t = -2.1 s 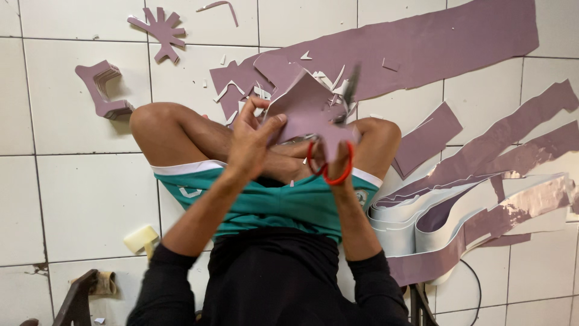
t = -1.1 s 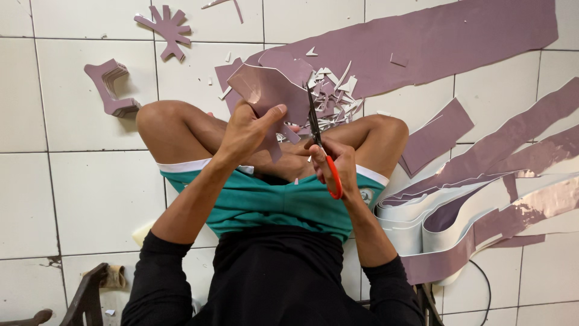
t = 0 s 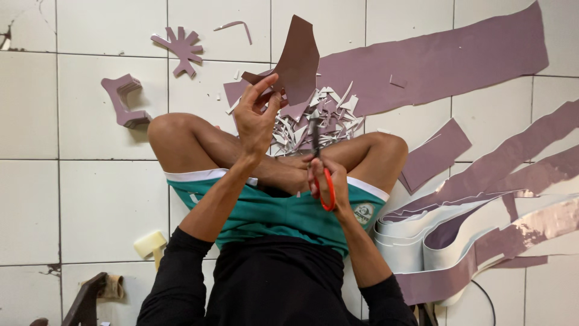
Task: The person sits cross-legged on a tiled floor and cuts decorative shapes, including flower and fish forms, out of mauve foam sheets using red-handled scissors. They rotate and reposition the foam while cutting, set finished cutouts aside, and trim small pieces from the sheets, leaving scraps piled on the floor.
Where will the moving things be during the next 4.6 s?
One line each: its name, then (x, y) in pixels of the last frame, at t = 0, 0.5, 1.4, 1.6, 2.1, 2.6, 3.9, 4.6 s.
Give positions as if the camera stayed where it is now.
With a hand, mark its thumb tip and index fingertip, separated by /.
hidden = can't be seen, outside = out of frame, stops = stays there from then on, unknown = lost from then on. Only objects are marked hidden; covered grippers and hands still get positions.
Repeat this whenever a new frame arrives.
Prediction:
red-handled scissors: (317, 157) (309, 148) (317, 152) (316, 153) (322, 154) (324, 143) (354, 130) (310, 151)
mauve foam flower cutout: (295, 71) (298, 74) (303, 80) (301, 85) (313, 109) (302, 116) (314, 122) (284, 64)
left hand: (282, 94)/(276, 76) (292, 109)/(278, 87) (283, 103)/(254, 64) (288, 90)/(285, 64) (301, 113)/(305, 97) (296, 116)/(296, 106) (300, 124)/(299, 96) (287, 93)/(274, 64)
right hand: (312, 159)/(306, 162) (303, 150)/(294, 146) (306, 156)/(307, 156) (307, 161)/(304, 163) (319, 162)/(309, 166) (324, 161)/(312, 169) (332, 134)/(335, 123) (306, 156)/(300, 155)

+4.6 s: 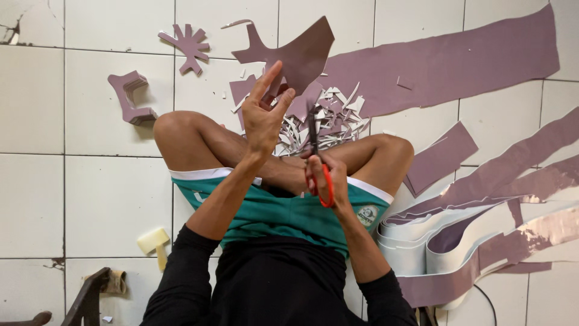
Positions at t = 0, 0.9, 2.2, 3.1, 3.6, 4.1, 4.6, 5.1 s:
red-handled scissors: (315, 151) (320, 148) (323, 154) (328, 146) (330, 136) (335, 146) (322, 151) (324, 158)
mauve foam flower cutout: (291, 63) (311, 81) (319, 114) (309, 116) (319, 122) (295, 102) (293, 126) (296, 139)
left hand: (293, 93)/(281, 63) (306, 116)/(298, 82) (308, 105)/(316, 90) (303, 113)/(295, 108) (309, 123)/(305, 113) (295, 100)/(295, 91) (294, 126)/(294, 118) (300, 144)/(292, 140)
right hand: (310, 156)/(304, 155) (311, 153)/(308, 150) (315, 160)/(310, 164) (325, 155)/(310, 163) (332, 146)/(309, 149) (328, 150)/(321, 152) (315, 159)/(309, 151) (319, 164)/(315, 174)

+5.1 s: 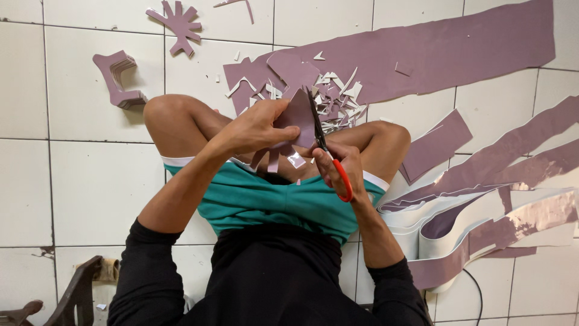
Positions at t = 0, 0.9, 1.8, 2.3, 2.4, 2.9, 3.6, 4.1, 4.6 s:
red-handled scissors: (322, 145) (325, 137) (315, 132) (316, 132) (320, 132) (322, 135) (329, 125) (326, 126) (332, 131)
mauve foam flower cutout: (293, 125) (289, 60) (298, 68) (301, 86) (306, 93) (307, 96) (323, 116) (322, 116) (314, 116)
left hand: (297, 129)/(289, 126) (290, 80)/(279, 56) (299, 97)/(291, 69) (293, 90)/(256, 37) (298, 101)/(264, 49) (300, 104)/(290, 83) (303, 127)/(311, 125) (315, 110)/(311, 85) (308, 107)/(314, 86)
right hand: (317, 150)/(312, 161) (313, 139)/(314, 127) (307, 136)/(304, 146) (307, 140)/(300, 140) (309, 139)/(299, 131) (318, 142)/(303, 138) (338, 137)/(315, 145) (326, 138)/(313, 139) (330, 133)/(315, 135)

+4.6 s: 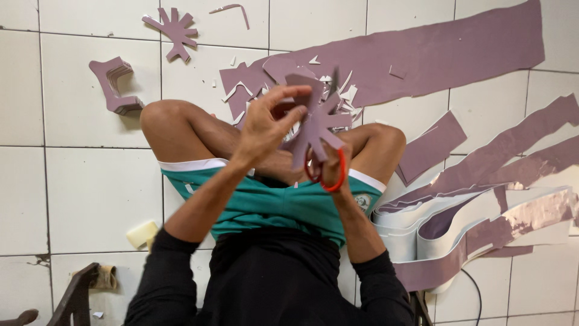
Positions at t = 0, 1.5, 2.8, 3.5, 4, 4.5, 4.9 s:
red-handled scissors: (328, 134) (307, 141) (313, 141) (317, 133) stops
mauve foam flower cutout: (310, 120) (283, 72) (292, 95) (301, 119) (311, 126) stops
left hand: (304, 110)/(309, 89) (289, 102)/(277, 72) (287, 108)/(261, 66) (284, 122)/(285, 110) (302, 116)/(301, 100) (307, 114)/(305, 89) (308, 116)/(306, 90)
right hand: (326, 136)/(311, 138) (300, 144)/(292, 138) (307, 145)/(302, 157) (317, 143)/(310, 160) (323, 145)/(308, 154) (315, 142)/(304, 154) (316, 142)/(304, 158)

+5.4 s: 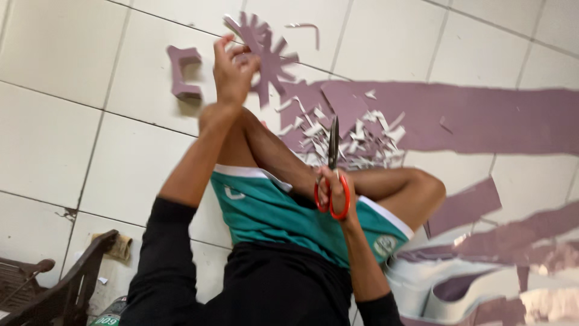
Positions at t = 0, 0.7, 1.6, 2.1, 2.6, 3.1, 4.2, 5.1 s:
red-handled scissors: (332, 166) (310, 165) (359, 160) (366, 160) (366, 165) (377, 147) (343, 172) (348, 179)
mauve foam flower cutout: (262, 58) (248, 36) stops
squarish mauve foam piece: (345, 105) (345, 105) (345, 105) (349, 108) (349, 112) (352, 126) (337, 91) (343, 95)
left hand: (260, 55)/(236, 30) (247, 23)/(230, 12) (320, 92)/(320, 71) (333, 90)/(345, 66) (332, 104)/(334, 82) (345, 139)/(340, 122) (330, 123)/(326, 112) (337, 132)/(329, 119)
right hand: (325, 166)/(318, 175) (302, 164)/(298, 175) (350, 150)/(341, 159) (359, 146)/(345, 154) (361, 149)/(348, 156) (355, 142)/(358, 137) (338, 178)/(332, 167) (337, 180)/(334, 179)

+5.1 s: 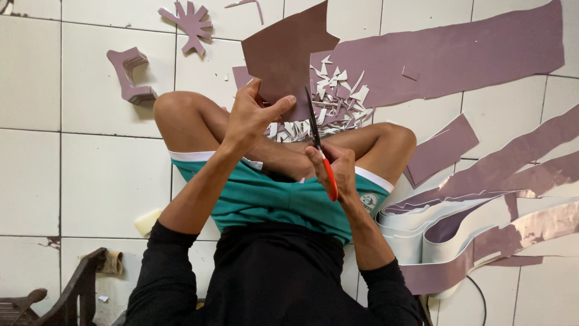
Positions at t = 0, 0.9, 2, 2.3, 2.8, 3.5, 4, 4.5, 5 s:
squarish mauve foam piece: (285, 59) (301, 89) (304, 116) (308, 115) (309, 123) (315, 132) (327, 131) (334, 133) (301, 148)
left hand: (292, 99)/(284, 90) (300, 109)/(298, 97) (294, 106)/(291, 79) (300, 108)/(300, 82) (302, 115)/(300, 88) (299, 107)/(297, 83) (302, 109)/(300, 83) (305, 111)/(304, 90) (292, 112)/(301, 95)
right hand: (307, 149)/(306, 149) (314, 149)/(307, 155) (320, 161)/(321, 173) (323, 160)/(316, 165) (331, 161)/(316, 170) (330, 154)/(322, 172) (326, 152)/(322, 171) (323, 154)/(311, 170) (321, 155)/(314, 156)

